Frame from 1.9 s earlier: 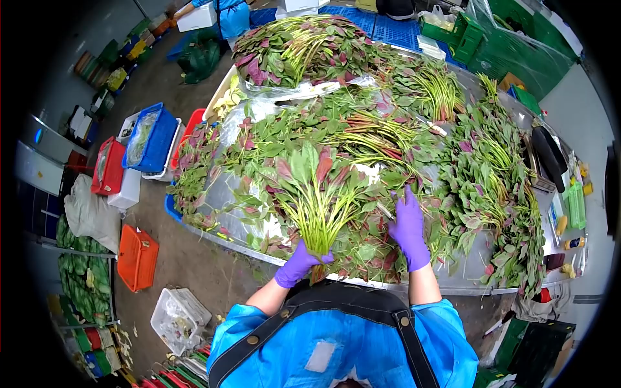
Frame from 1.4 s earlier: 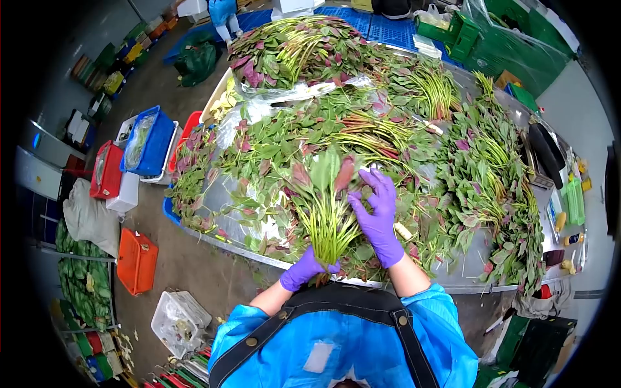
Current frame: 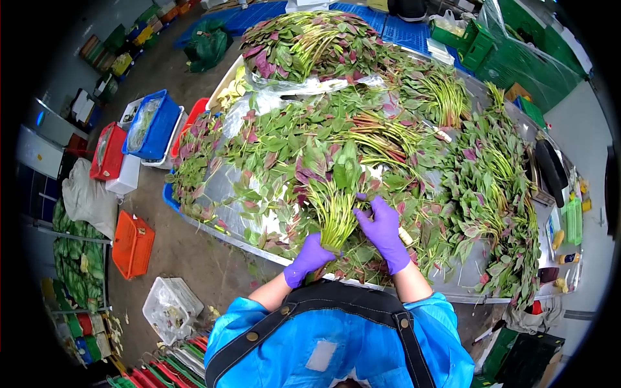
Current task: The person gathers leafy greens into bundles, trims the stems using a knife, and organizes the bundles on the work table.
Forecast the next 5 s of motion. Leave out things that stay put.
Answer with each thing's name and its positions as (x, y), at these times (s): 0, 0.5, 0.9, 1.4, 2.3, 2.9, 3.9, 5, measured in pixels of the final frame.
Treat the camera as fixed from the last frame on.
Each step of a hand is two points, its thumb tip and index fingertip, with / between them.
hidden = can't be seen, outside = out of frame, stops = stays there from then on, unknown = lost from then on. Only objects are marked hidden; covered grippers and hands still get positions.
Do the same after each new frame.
bunch of green-stemmed amaranth: (332, 199) (340, 201) (375, 222) (377, 225) (469, 250) (483, 254) stops
bunch of red-stemmed amaranth: (376, 145) (376, 145) (376, 145) (376, 145) (376, 145) (376, 145) (370, 140) (390, 127)
left hand: (344, 253)/(340, 240) (338, 253)/(336, 237) (347, 249)/(345, 244) (352, 269)/(346, 250) (398, 273)/(398, 261) (398, 238)/(400, 230) (370, 166)/(366, 148) (358, 157)/(351, 133)
right hand: (357, 213)/(361, 196) (361, 208)/(377, 191) (348, 233)/(338, 236) (356, 238)/(347, 237) (488, 256)/(491, 244) (451, 197)/(454, 179) (387, 144)/(388, 122) (404, 134)/(411, 117)

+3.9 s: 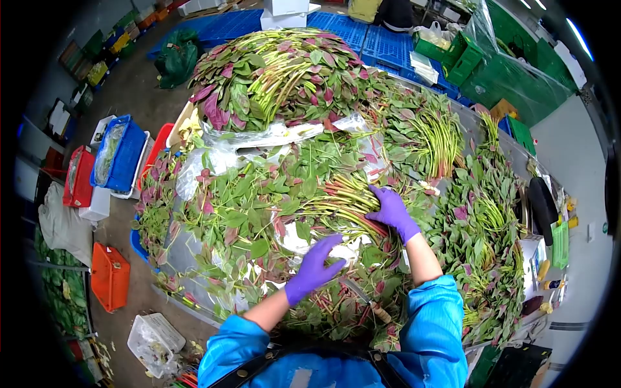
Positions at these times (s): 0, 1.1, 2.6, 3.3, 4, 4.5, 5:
bunch of red-stemmed amaranth: (347, 206) (371, 187) (358, 212) (431, 212) (302, 284) (271, 299) (280, 315)
left hand: (345, 262)/(341, 237) (333, 231)/(324, 203) (324, 225)/(322, 212) (347, 252)/(352, 235) (319, 331)/(325, 321) (319, 345)/(321, 331) (311, 343)/(319, 333)
right hand: (367, 216)/(370, 186) (389, 199)/(399, 177) (373, 228)/(369, 204) (437, 220)/(443, 199) (330, 327)/(322, 308) (318, 350)/(316, 342) (334, 352)/(330, 335)

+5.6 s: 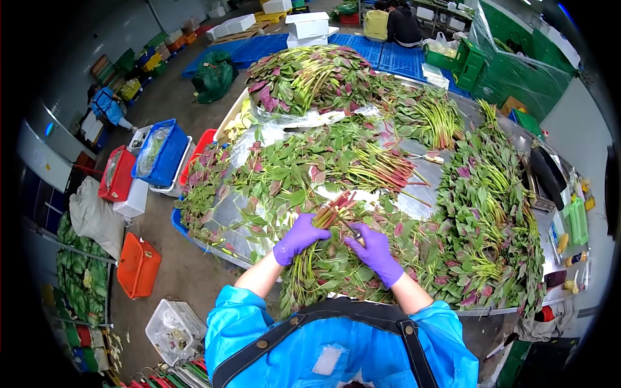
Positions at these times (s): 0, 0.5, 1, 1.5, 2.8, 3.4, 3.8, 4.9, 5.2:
bunch of red-stemmed amaranth: (307, 252) (306, 258) (306, 249) (325, 243) (304, 259) (295, 252) (312, 242) (313, 237) (315, 235)
knife with pale wooden handle: (351, 231) (362, 231) (360, 246) hidden (375, 253) stops
left hand: (330, 233)/(327, 227) (322, 236)/(319, 227) (345, 272)/(345, 257) (242, 221)/(228, 197) (304, 276)/(310, 268) (293, 269)/(301, 269) (309, 278)/(308, 248) (311, 273)/(306, 239) (315, 273)/(308, 236)
right hand: (347, 238)/(354, 230) (359, 238)/(365, 237) (340, 280)/(341, 237) (359, 262)/(355, 252) (383, 210)/(386, 188) (365, 239)/(361, 229) (318, 254)/(340, 216) (325, 250)/(340, 231) (321, 254)/(348, 221)

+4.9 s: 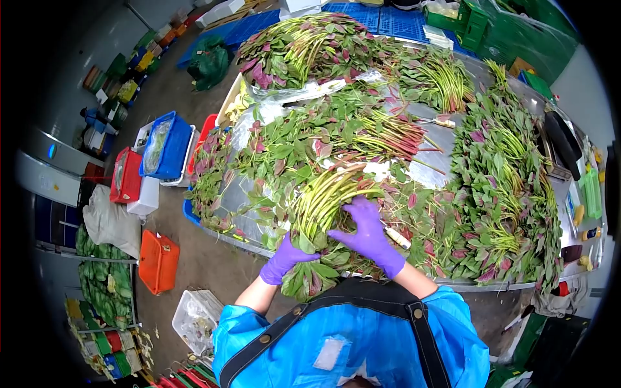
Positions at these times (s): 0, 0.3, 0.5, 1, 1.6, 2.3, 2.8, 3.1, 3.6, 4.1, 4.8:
bunch of red-stemmed amaranth: (319, 218) (321, 216) (322, 215) (321, 217) (342, 226) (338, 251) (338, 251) (332, 250) (316, 249) (326, 212) (338, 192)
left hand: (320, 256)/(313, 220) (324, 257)/(314, 217) (326, 256)/(320, 220) (319, 255)/(318, 223) (336, 262)/(339, 226) (318, 272)/(328, 239) (313, 272)/(324, 243) (310, 271)/(325, 241) (302, 260)/(319, 227) (344, 246)/(352, 242) (309, 241)/(315, 238)
right hand: (332, 232)/(347, 209) (328, 237)/(355, 198) (327, 243)/(341, 202) (389, 202)/(393, 194) (372, 232)/(370, 239) (405, 189)/(408, 186) (401, 218)/(399, 213) (427, 193)/(425, 190) (368, 277)/(342, 265) (340, 261)/(336, 250) (388, 230)/(381, 223)

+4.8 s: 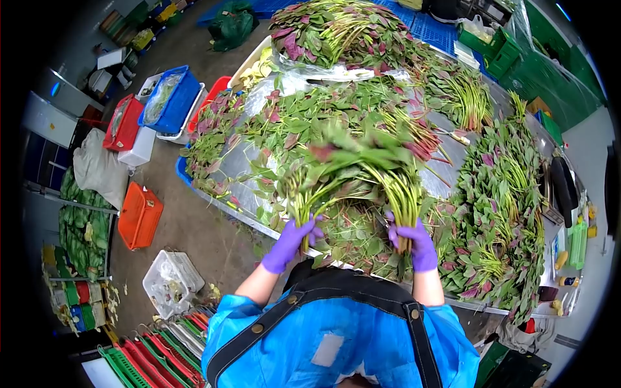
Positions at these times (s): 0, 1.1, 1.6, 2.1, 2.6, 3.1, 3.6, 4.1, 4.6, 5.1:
bunch of red-stemmed amaranth: (354, 179) (332, 205) (330, 207) (330, 205) (334, 205) (337, 202) (338, 203) (336, 202) (334, 202) (298, 178)
left hand: (313, 223)/(319, 222) (344, 241)/(351, 231) (349, 247)/(349, 240) (349, 248)/(349, 236) (347, 248)/(347, 236) (350, 251)/(349, 238) (350, 250)/(350, 240) (349, 249)/(349, 239) (345, 247)/(346, 236) (295, 227)/(303, 211)
right hand: (398, 229)/(391, 219) (347, 242)/(347, 222) (338, 220)/(330, 206) (340, 219)/(337, 211) (378, 178)/(376, 179) (341, 235)/(347, 231) (351, 220)/(353, 201) (350, 227)/(353, 223) (364, 231)/(372, 224) (382, 225)/(385, 214)

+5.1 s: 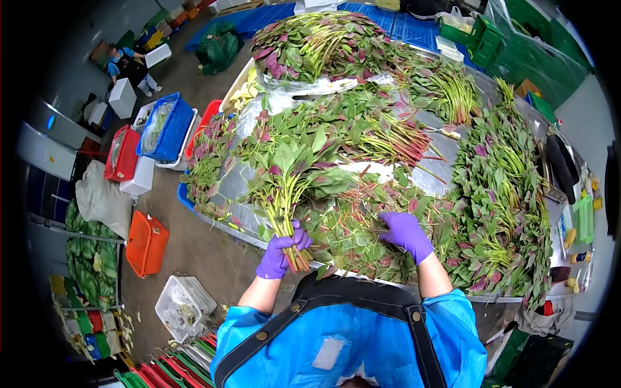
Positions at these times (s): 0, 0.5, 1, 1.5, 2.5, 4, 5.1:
bunch of red-stemmed amaranth: (289, 194) (308, 194) (311, 197) (313, 200) (330, 190) (482, 254) (497, 215)
left hand: (291, 240)/(297, 225) (301, 244)/(310, 228) (321, 255)/(324, 237) (330, 256)/(327, 235) (345, 243)/(344, 231) (421, 272)/(420, 256) (378, 177)/(382, 173)
right hand: (379, 230)/(381, 218) (342, 240)/(338, 232) (349, 237)/(349, 232) (357, 215)/(353, 202) (338, 245)/(345, 224) (503, 261)/(501, 254) (400, 149)/(404, 116)

